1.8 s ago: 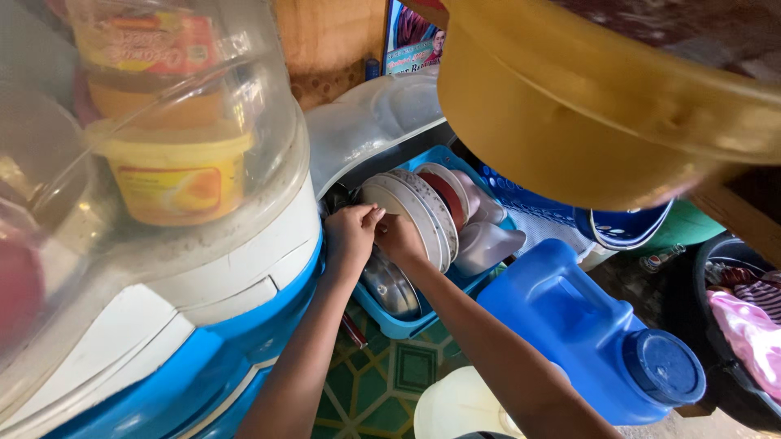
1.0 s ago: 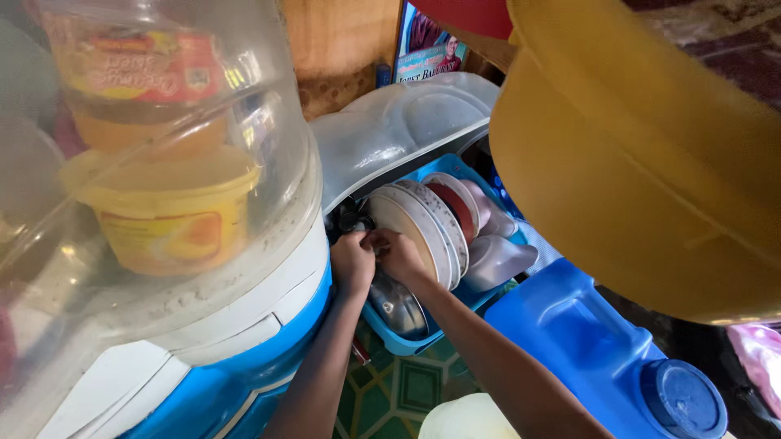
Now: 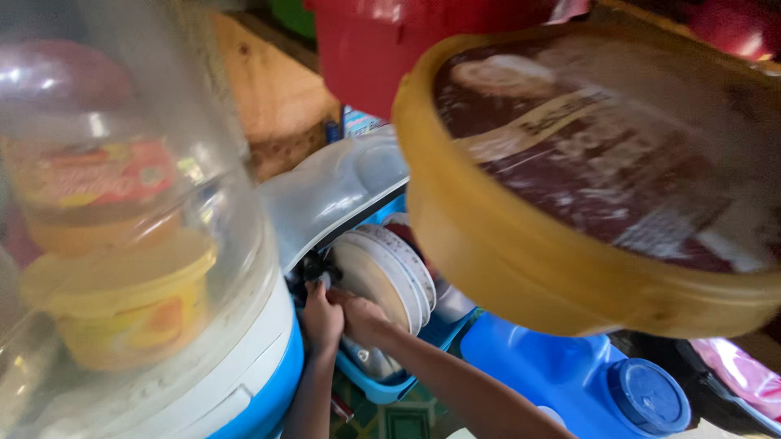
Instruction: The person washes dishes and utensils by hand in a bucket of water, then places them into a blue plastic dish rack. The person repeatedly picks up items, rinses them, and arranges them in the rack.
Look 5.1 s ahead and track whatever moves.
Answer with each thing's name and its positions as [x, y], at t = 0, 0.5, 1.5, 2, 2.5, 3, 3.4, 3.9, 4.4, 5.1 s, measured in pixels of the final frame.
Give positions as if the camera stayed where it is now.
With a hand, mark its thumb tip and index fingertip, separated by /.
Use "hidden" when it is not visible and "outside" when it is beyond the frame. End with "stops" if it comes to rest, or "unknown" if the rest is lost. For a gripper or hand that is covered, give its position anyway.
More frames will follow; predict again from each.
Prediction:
metal spoon: [325, 282] [326, 274] [341, 309] hidden hidden hidden hidden hidden hidden hidden
left hand: [330, 297]/[324, 280] [330, 286]/[323, 276] [352, 325]/[331, 316] [357, 380]/[352, 359] [403, 438]/[396, 413] outside/[501, 432] outside outside outside outside
right hand: [338, 324]/[326, 293] [344, 317]/[335, 279] [373, 350]/[361, 308] [388, 401]/[378, 354] outside/[414, 417] outside outside outside outside outside

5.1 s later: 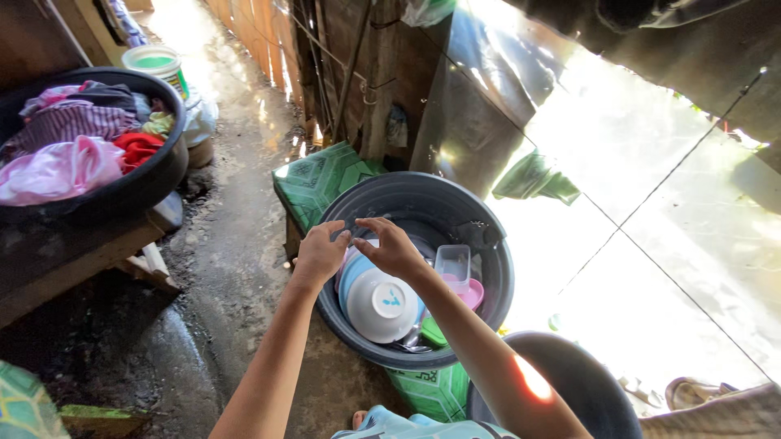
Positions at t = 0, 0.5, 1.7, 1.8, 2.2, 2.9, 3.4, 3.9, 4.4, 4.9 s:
metal spoon: hidden hidden hidden hidden [413, 298] [414, 292] [397, 244] [349, 237] [254, 265] [97, 330]
left hand: [348, 232]/[340, 221] [378, 234]/[372, 228] [409, 258]/[406, 255] [411, 259]/[409, 256] [407, 261]/[406, 261] [411, 260]/[411, 260] [392, 208]/[391, 209] [338, 198]/[339, 207] [221, 226]/[233, 233] [19, 305]/[53, 301]
right hand: [356, 243]/[359, 221] [384, 244]/[386, 227] [407, 279]/[410, 270] [408, 283]/[413, 275] [407, 296]/[412, 292] [412, 291]/[417, 279] [400, 278]/[399, 267] [359, 273]/[356, 262] [276, 300]/[270, 290] [149, 356]/[141, 347]

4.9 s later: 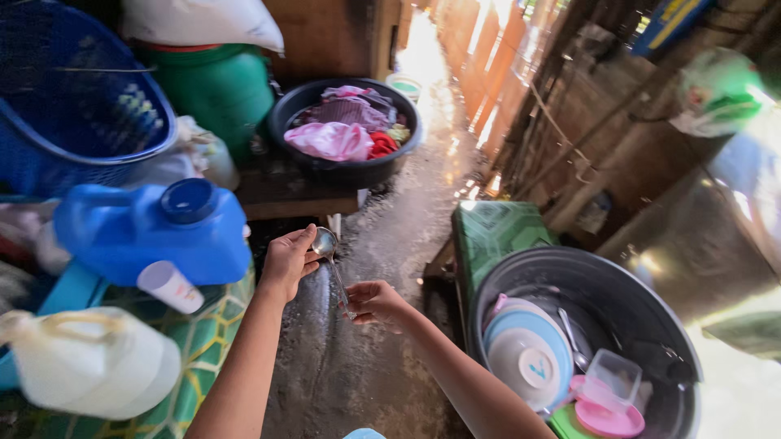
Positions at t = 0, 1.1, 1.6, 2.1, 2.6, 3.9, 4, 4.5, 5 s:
metal spoon: [332, 267] [32, 373] outside outside outside outside outside outside outside
left hand: [312, 227]/[321, 233] outside/[30, 367] outside outside outside outside outside outside outside
right hand: [349, 305]/[343, 295] [56, 301]/[59, 269] outside outside [23, 293]/[30, 282] outside outside outside outside

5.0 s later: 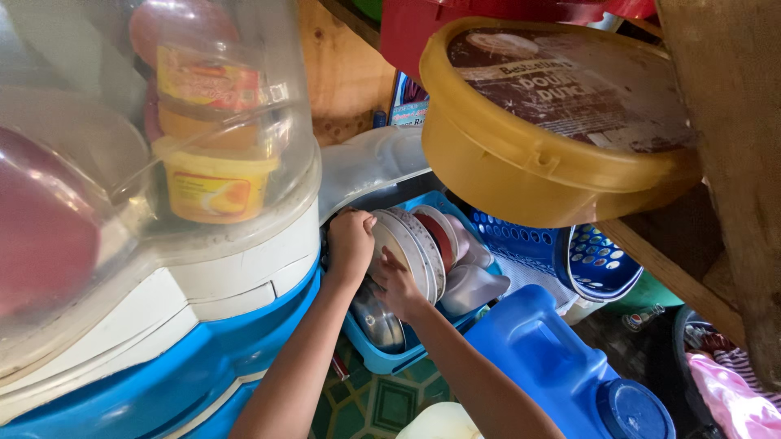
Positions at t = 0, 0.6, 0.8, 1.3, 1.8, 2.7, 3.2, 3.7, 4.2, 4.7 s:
left hand: [372, 218]/[371, 222] [354, 245]/[355, 245] [348, 241]/[348, 240] [346, 252]/[345, 256] [350, 272]/[338, 250] [354, 262]/[347, 250] [385, 323]/[414, 326] [442, 416]/outside [463, 398]/[503, 419] outside
right hand: [382, 260]/[382, 247] [383, 249]/[373, 245] [386, 251]/[376, 247] [387, 256]/[376, 253] [392, 262]/[381, 260] [388, 267]/[373, 263] [403, 268]/[386, 258] [408, 259]/[384, 241] [470, 339]/[443, 311] [551, 399]/[520, 364]

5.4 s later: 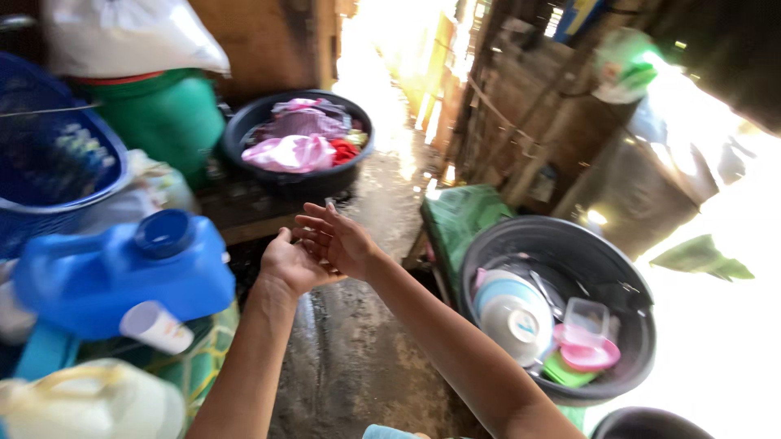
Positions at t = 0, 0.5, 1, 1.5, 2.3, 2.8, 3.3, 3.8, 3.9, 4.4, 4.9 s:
metal spoon: hidden hidden hidden hidden hidden hidden [533, 336] [533, 332] [534, 332] [547, 316] [546, 269]
left hand: [286, 230]/[329, 227] [432, 225]/[443, 228] [524, 228]/[530, 232] [573, 258]/[570, 263] [562, 294]/[559, 298] [554, 291]/[554, 297] [540, 292]/[540, 298] [535, 295]/[536, 302] [535, 296]/[536, 302] [541, 285]/[542, 289] [568, 257]/[560, 253]
right hand: [331, 204]/[308, 205] [471, 227]/[454, 224] [564, 238]/[546, 232] [590, 268]/[575, 262] [580, 295]/[568, 292] [558, 313]/[548, 311] [533, 321]/[527, 326] [524, 336]/[523, 336] [523, 338]/[525, 337] [547, 307]/[551, 304] [546, 267]/[549, 267]

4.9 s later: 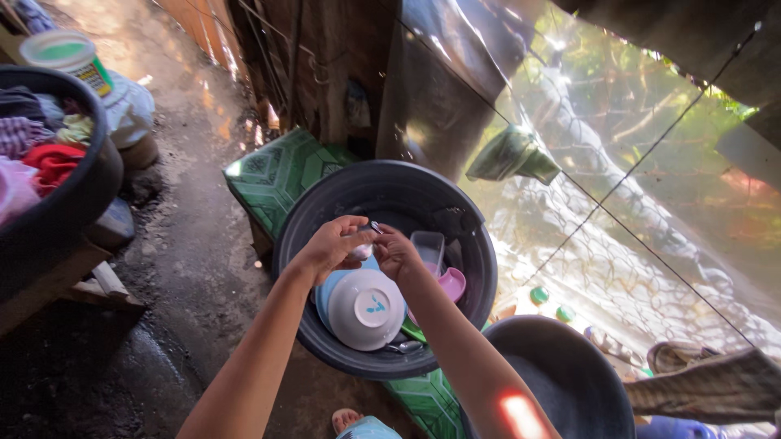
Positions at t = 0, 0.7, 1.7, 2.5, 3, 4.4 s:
metal spoon: [366, 241] [160, 299] outside outside outside outside
left hand: [368, 234]/[366, 225] [140, 264]/[134, 263] outside unknown
right hand: [374, 232]/[380, 226] [175, 316]/[173, 314] outside outside outside outside

